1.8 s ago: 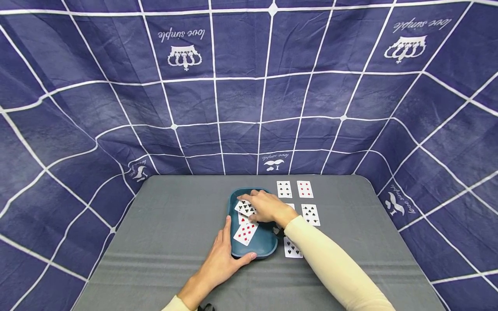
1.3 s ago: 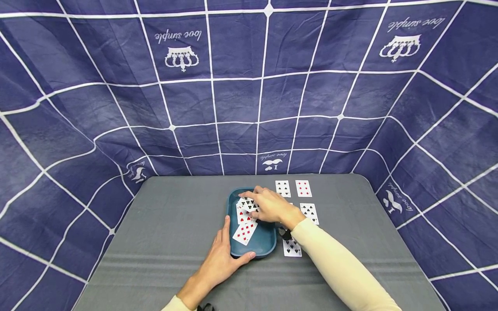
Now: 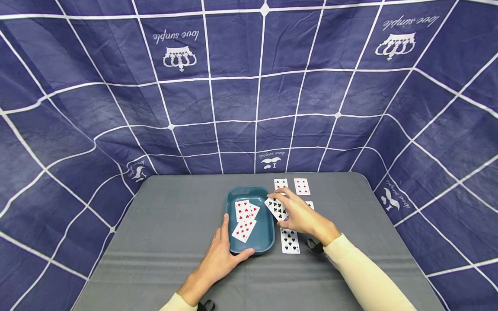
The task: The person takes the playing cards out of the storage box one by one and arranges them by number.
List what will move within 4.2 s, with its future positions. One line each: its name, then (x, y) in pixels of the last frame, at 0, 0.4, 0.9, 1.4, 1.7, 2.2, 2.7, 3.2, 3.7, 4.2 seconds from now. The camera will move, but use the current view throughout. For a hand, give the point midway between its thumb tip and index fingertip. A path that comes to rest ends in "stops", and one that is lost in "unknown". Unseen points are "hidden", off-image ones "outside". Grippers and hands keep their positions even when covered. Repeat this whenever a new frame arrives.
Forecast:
ten of clubs playing card: (277, 208) (286, 214) (299, 221) (305, 227) (308, 233) (313, 237) stops
right hand: (270, 212) (280, 216) (291, 223) (298, 230) (301, 235) (305, 239) stops

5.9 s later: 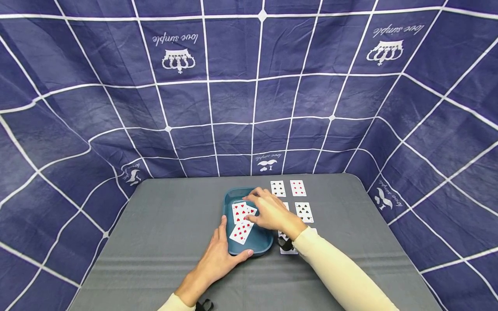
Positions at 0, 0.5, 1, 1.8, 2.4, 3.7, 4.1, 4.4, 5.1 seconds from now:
six of hearts playing card: (240, 213) (240, 213) (240, 214) (239, 214) (240, 213) (245, 206) (251, 201) (259, 199) (280, 196)
right hand: (241, 210) (235, 214) (234, 217) (233, 217) (233, 217) (238, 211) (242, 207) (250, 204) (274, 199)

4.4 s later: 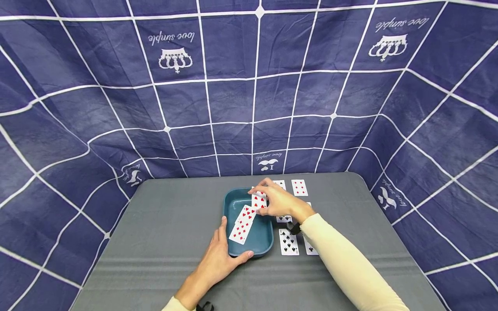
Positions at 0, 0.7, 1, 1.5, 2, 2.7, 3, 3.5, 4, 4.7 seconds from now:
six of hearts playing card: (259, 200) (281, 196) (291, 195) (304, 192) (315, 190) (319, 188) stops
right hand: (250, 204) (274, 199) (285, 198) (300, 196) (310, 196) (316, 194) (319, 191) (319, 190) (318, 188) (303, 189)

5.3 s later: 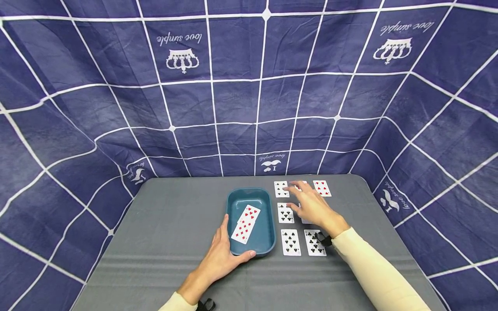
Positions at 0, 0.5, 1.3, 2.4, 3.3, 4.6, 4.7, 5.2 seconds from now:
ten of diamonds playing card: (243, 230) (243, 230) (243, 230) (241, 229) (240, 229) (249, 223) (251, 223) (262, 221)
right hand: (285, 198) (261, 208) (235, 226) (237, 240) (237, 240) (245, 229) (248, 229) (260, 229)

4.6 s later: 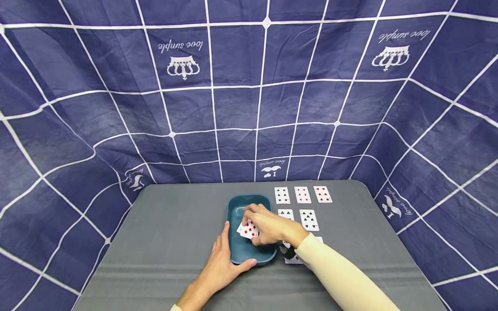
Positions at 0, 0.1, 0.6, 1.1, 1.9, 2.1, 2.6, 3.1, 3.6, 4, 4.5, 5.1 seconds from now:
ten of diamonds playing card: (250, 230) (252, 229) (263, 228) (277, 228) (301, 230) (307, 230) (325, 236) (338, 245) (342, 248) stops
right hand: (246, 236) (248, 236) (261, 236) (275, 237) (301, 239) (306, 240) (325, 246) (339, 255) (342, 258) (344, 259) (343, 260) (335, 255)

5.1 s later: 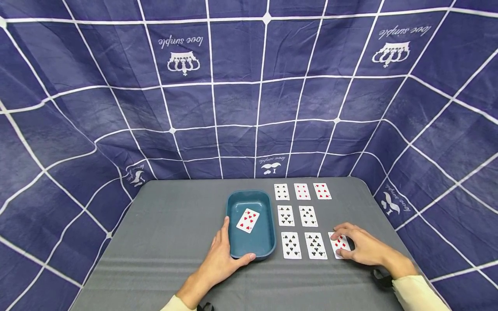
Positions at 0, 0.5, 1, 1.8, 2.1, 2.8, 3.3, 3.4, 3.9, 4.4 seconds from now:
right hand: (334, 251) (320, 238) (292, 226) (249, 218) (242, 217) (238, 226) stops

